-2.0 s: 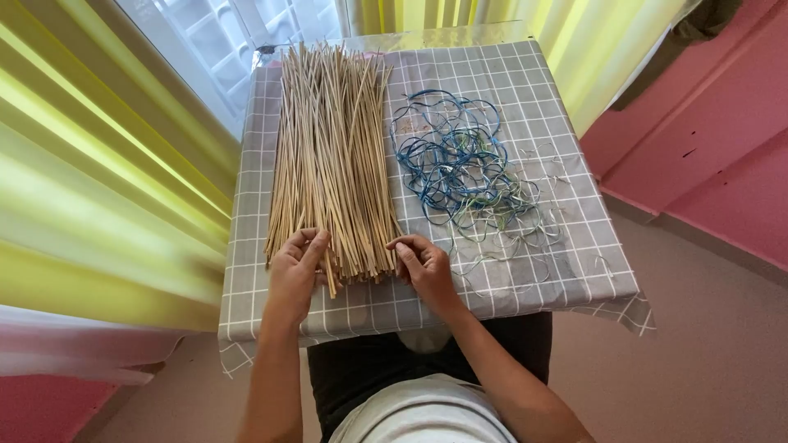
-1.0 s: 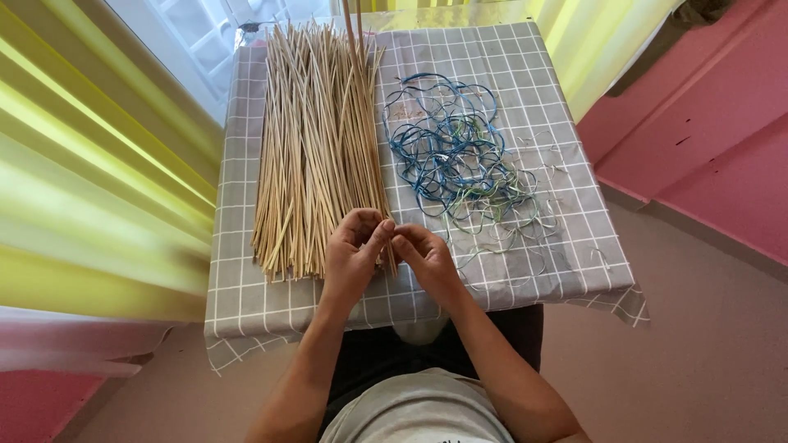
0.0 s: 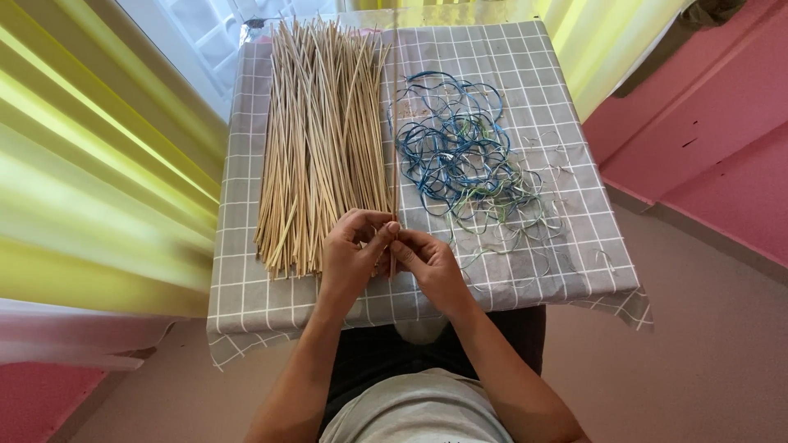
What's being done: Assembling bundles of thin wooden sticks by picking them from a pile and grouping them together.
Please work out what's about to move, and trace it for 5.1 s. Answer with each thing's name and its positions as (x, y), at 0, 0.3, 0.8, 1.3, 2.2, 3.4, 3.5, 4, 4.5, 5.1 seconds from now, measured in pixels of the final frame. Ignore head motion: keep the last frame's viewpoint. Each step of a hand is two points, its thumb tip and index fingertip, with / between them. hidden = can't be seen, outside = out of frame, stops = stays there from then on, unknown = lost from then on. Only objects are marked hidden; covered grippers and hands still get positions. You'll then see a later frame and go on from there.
bundle of thin wooden sticks: (395, 141) (408, 147) (421, 142) (407, 137) (409, 137) (414, 145) stops
left hand: (395, 222)/(390, 217) (334, 219)/(331, 220) (323, 198)/(315, 205) (327, 184)/(318, 192) (327, 177)/(328, 179) (324, 190)/(320, 197) (324, 192)/(319, 199) (322, 246)/(331, 248) (394, 231)/(393, 229) (340, 209)/(329, 219)
right hand: (390, 241)/(380, 237) (420, 230)/(407, 220) (423, 228)/(411, 233) (420, 230)/(407, 236) (420, 230)/(408, 235) (420, 234)/(410, 246) (420, 233)/(409, 244) (419, 234)/(409, 245) (415, 236)/(403, 248) (421, 233)/(405, 242)

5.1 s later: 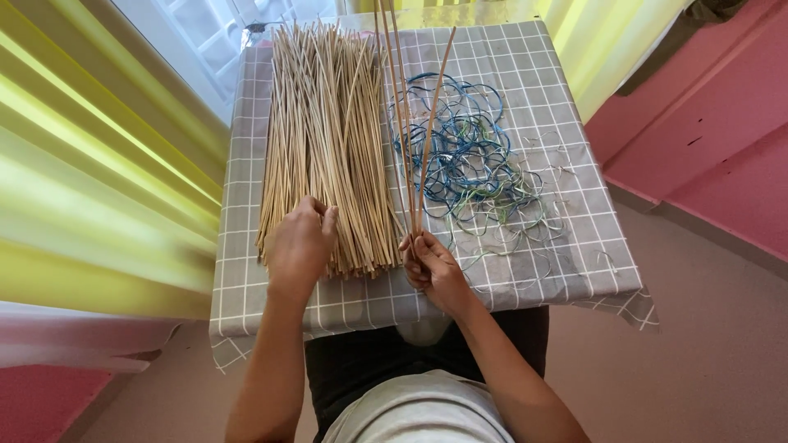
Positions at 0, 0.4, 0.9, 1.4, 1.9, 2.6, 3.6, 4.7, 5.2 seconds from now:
bundle of thin wooden sticks: (410, 148) (413, 147) (412, 146) (412, 146) (414, 146) (416, 146) (424, 148) stops
left hand: (338, 212)/(327, 222) (330, 211)/(323, 224) (322, 221)/(318, 229) (320, 220)/(316, 225) (310, 239)/(315, 243) (389, 282)/(384, 288) (299, 237)/(294, 243) (274, 321)/(269, 337) (363, 277)/(358, 279)

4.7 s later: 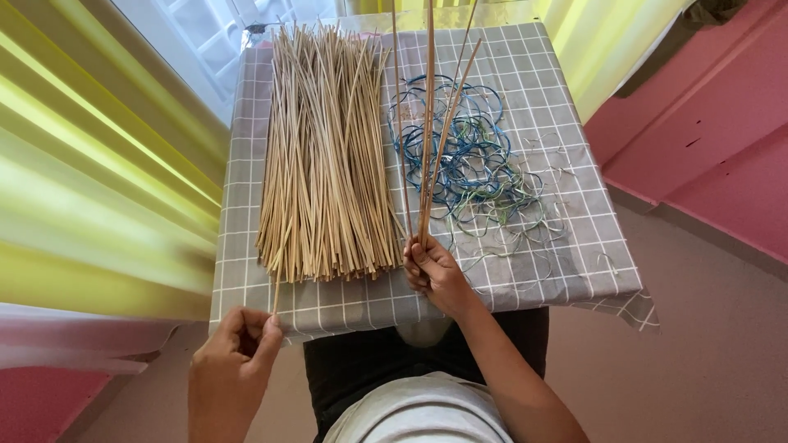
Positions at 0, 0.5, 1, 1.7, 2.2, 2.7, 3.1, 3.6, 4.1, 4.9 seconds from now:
bundle of thin wooden sticks: (428, 148) (426, 151) (455, 155) (451, 154) (423, 153) (368, 162) (432, 208) (537, 267) (463, 254) (317, 192)
left hand: (276, 323)/(271, 340) (365, 278)/(360, 281) (386, 263)/(381, 271) (368, 237)/(358, 251) (377, 285)/(366, 295) (367, 309)/(381, 346) (412, 297)/(439, 298) (428, 311)/(453, 312) (453, 263)/(492, 262) (328, 224)/(363, 244)
right hand: (414, 247)/(407, 256) (415, 247)/(398, 251) (421, 238)/(413, 252) (426, 237)/(416, 250) (409, 243)/(399, 254) (389, 275)/(396, 284) (435, 324)/(436, 339) (578, 408)/(568, 413) (514, 389)/(501, 399) (441, 302)/(414, 323)

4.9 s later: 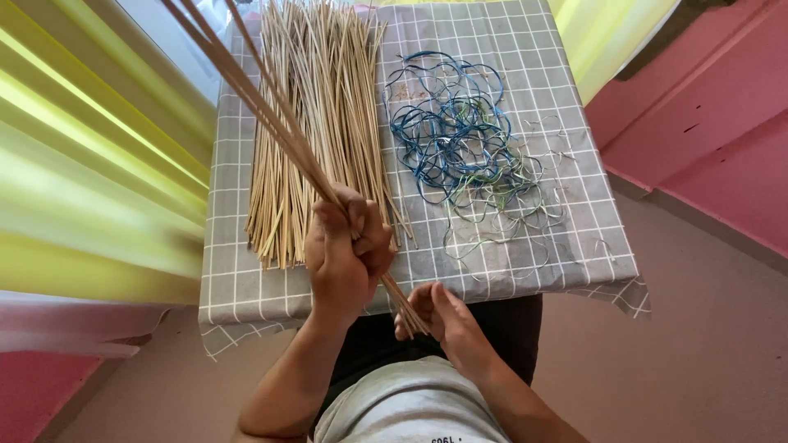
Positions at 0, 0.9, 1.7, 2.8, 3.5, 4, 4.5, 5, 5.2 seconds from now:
bundle of thin wooden sticks: (310, 170) (472, 190) (564, 152) (562, 162) (520, 160) (426, 153) (415, 150) (426, 151) (419, 151)
left hand: (322, 204)/(359, 226) (355, 278)/(360, 236) (199, 275)/(196, 262) (197, 280)/(202, 268) (373, 347)/(371, 316) (383, 260)/(368, 280) (377, 168)/(362, 178) (393, 193)/(391, 203) (407, 202)/(401, 208)
right hand: (438, 286)/(410, 307) (470, 296)/(461, 307) (586, 240)/(581, 247) (584, 240)/(580, 245) (510, 245)/(498, 260) (424, 212)/(417, 231) (415, 222)/(410, 239) (424, 215)/(407, 223) (413, 223)/(410, 236)

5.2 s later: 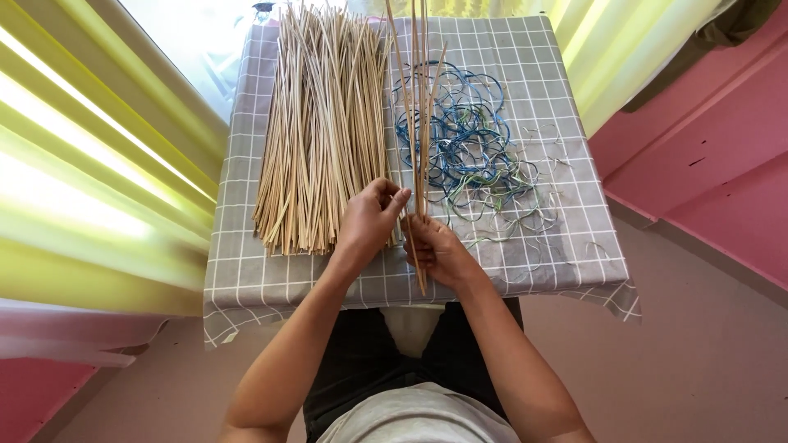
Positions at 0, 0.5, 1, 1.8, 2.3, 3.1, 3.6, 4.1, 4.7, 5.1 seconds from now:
left hand: (408, 193)/(402, 200) (344, 160)/(323, 159) (346, 156)/(337, 159) (416, 180)/(411, 180) (344, 171)/(322, 172) (323, 155)/(320, 160) (419, 207)/(412, 205) (365, 176)/(359, 180) (328, 167)/(321, 172) (319, 161)/(313, 164)

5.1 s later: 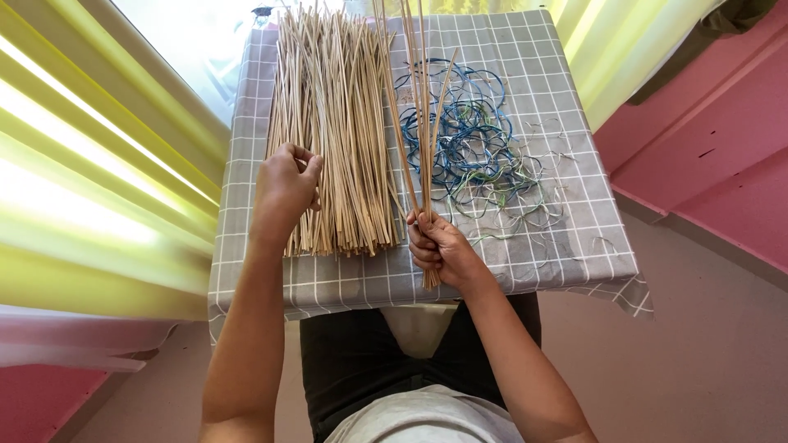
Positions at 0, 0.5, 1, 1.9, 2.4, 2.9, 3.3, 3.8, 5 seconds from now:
left hand: (320, 161)/(314, 164) (419, 194)/(414, 195) (339, 159)/(334, 163) (396, 183)/(397, 184) (399, 185)/(395, 189) (298, 184)/(287, 189) (294, 178)/(288, 178) (424, 224)/(414, 230) (288, 153)/(280, 159)
right hand: (423, 213)/(410, 221) (418, 218)/(410, 220) (437, 202)/(412, 220) (426, 210)/(416, 222) stops

